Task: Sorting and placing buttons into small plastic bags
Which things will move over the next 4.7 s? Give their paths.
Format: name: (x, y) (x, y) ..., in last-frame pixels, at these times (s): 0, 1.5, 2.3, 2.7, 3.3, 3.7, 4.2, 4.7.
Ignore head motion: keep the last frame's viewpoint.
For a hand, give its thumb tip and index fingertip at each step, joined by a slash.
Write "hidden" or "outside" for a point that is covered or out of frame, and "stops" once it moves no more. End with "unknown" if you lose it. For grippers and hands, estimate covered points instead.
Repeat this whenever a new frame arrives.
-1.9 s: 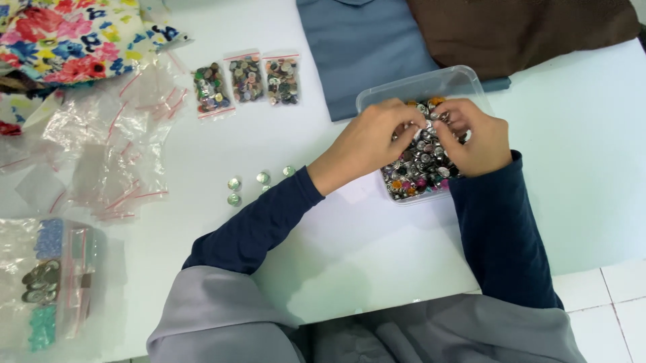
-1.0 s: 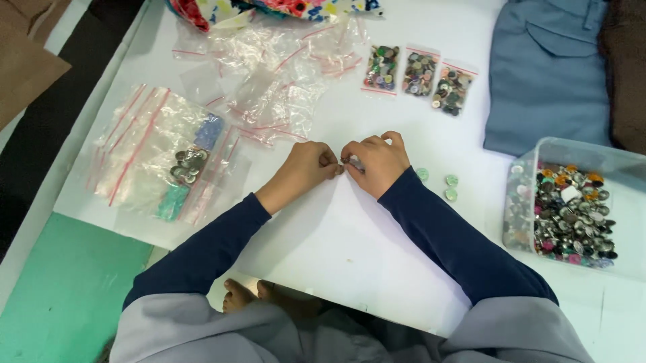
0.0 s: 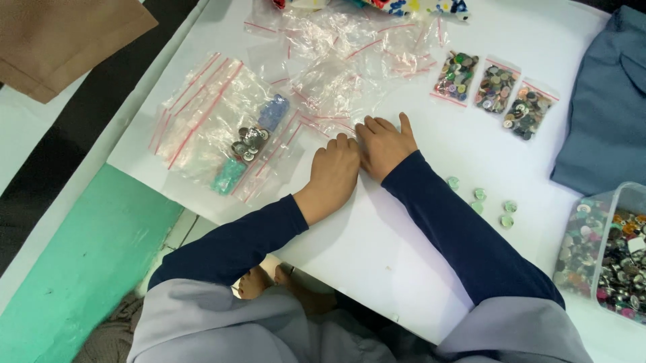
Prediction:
small clear zip bag: hidden (426, 180) (416, 167) (381, 136) (397, 151) (407, 174) (386, 143) (390, 150)
round metallic button: hidden hidden hidden (395, 162) (450, 150) (443, 161) hidden hidden
round metallic button: (408, 183) (408, 183) (408, 183) (408, 183) (408, 183) (408, 183) (408, 183) (421, 164)
left hand: (348, 159)/(347, 152) (436, 181)/(431, 175) (429, 159)/(436, 152) (391, 105)/(402, 110) (412, 125)/(423, 136) (425, 152)/(438, 165) (384, 105)/(415, 122) (393, 117)/(418, 133)
right hand: (359, 152)/(357, 127) (446, 181)/(445, 173) (458, 171)/(456, 163) (392, 174)/(388, 164) (447, 158)/(448, 141) (445, 168)/(441, 150) (422, 186)/(419, 166) (431, 173)/(427, 161)

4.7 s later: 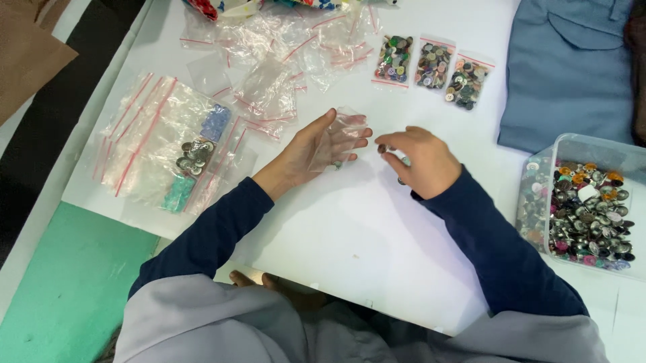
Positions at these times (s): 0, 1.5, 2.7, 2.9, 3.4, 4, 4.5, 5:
small clear zip bag: (338, 139) (361, 148) (375, 149) (389, 153) (410, 182) (410, 165) (417, 180) (418, 174)
round metallic button: (402, 180) (418, 153) hidden hidden hidden hidden hidden hidden
left hand: (331, 107)/(364, 119) (361, 116)/(387, 131) (368, 111)/(396, 127) (382, 115)/(409, 133) (419, 168)/(437, 169) (411, 129)/(437, 150) (418, 165)/(437, 167) (426, 146)/(445, 164)
right hand: (384, 156)/(378, 144) (410, 158)/(408, 152) (426, 185)/(417, 176) (425, 186)/(419, 184) (444, 171)/(441, 162) (450, 198)/(445, 189) (441, 167)/(443, 161) (455, 164)/(447, 149)

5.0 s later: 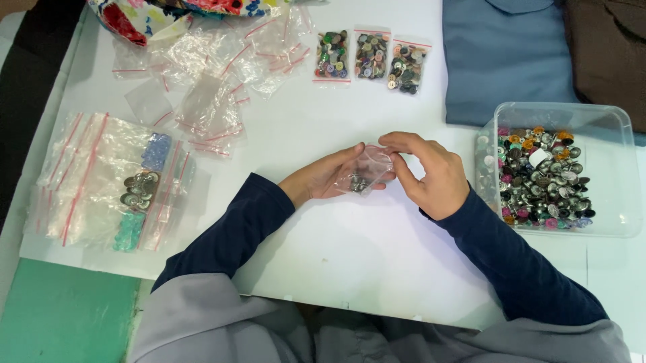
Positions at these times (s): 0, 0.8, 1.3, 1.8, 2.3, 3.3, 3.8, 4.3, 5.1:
small clear zip bag: (364, 169) (398, 125) (388, 128) (392, 130) (384, 132) (382, 137) (395, 132) (396, 131) (399, 126)
left hand: (367, 140)/(394, 154) (387, 156)/(385, 127) (382, 160)/(382, 149) (379, 147)/(378, 146) (382, 147)/(380, 144) (376, 135)/(374, 141) (380, 150)/(381, 140) (380, 156)/(377, 135) (380, 149)/(377, 131)
right hand: (395, 155)/(382, 141) (397, 141)/(398, 136) (388, 152)/(391, 143) (393, 150)/(391, 145) (398, 144)/(393, 137) (384, 151)/(384, 145) (391, 145)/(389, 141) (392, 143)/(390, 142) (384, 155)/(394, 131)

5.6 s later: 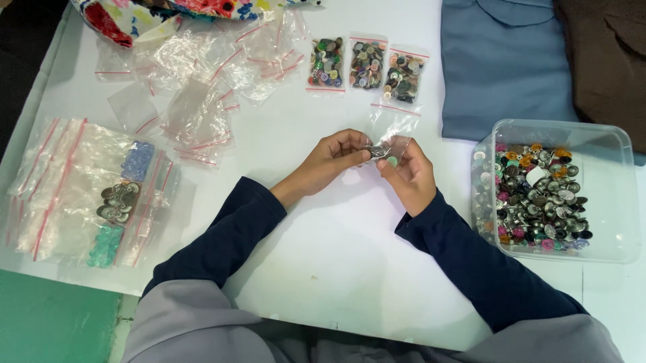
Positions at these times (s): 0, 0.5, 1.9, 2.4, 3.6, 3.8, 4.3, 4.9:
small clear zip bag: (388, 136) (391, 139) (368, 173) (367, 183) (110, 164) (120, 159) (109, 159) (111, 153)
left hand: (369, 156)/(371, 146) (374, 166)/(373, 150) (367, 162)/(370, 158) (365, 165)/(364, 176) (120, 212)/(105, 201) (131, 214)/(115, 207) (132, 201)/(95, 178) (145, 182)/(98, 165)
right hand: (380, 161)/(386, 142) (394, 149)/(386, 148) (390, 162)/(391, 191) (391, 157)/(382, 178) (116, 166)/(105, 136) (119, 169)/(111, 141) (145, 176)/(101, 134) (131, 166)/(108, 148)

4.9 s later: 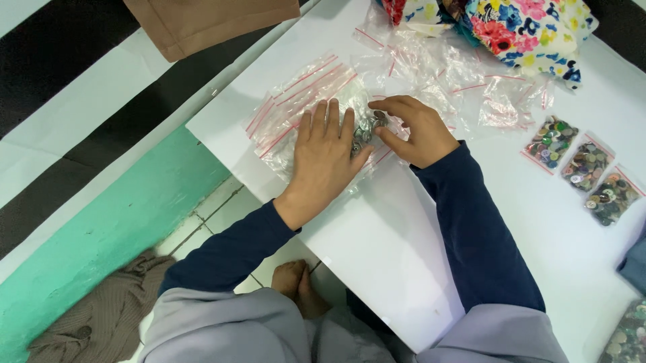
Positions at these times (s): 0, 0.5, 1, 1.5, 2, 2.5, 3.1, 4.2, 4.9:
left hand: (372, 147)/(350, 111) (373, 150)/(360, 115) (367, 139)/(366, 108) (361, 137)/(364, 108) (432, 200)/(434, 175) (481, 263)/(482, 220) outside (637, 359)/outside outside
right hand: (377, 129)/(370, 104) (384, 132)/(377, 107) (383, 115)/(378, 101) (379, 117)/(371, 105) (451, 148)/(454, 134) (482, 255)/(484, 237) outside outside outside

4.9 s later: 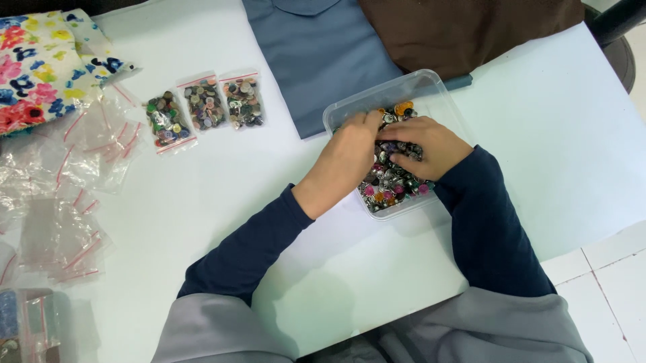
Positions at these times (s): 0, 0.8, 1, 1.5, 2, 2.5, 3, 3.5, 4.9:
left hand: (363, 141)/(374, 125) (369, 142)/(378, 144) (380, 161)/(377, 151) (359, 148)/(367, 138) (368, 134)/(380, 126) (378, 152)/(381, 136) (370, 156)/(371, 151) (361, 141)/(372, 130) (383, 147)/(384, 111)
right hand: (387, 156)/(375, 136) (404, 132)/(396, 121) (392, 153)/(388, 136) (394, 151)/(390, 132) (407, 118)/(397, 109) (403, 121)/(402, 104) (399, 160)/(391, 129) (413, 125)/(401, 114) (401, 128)/(397, 111)

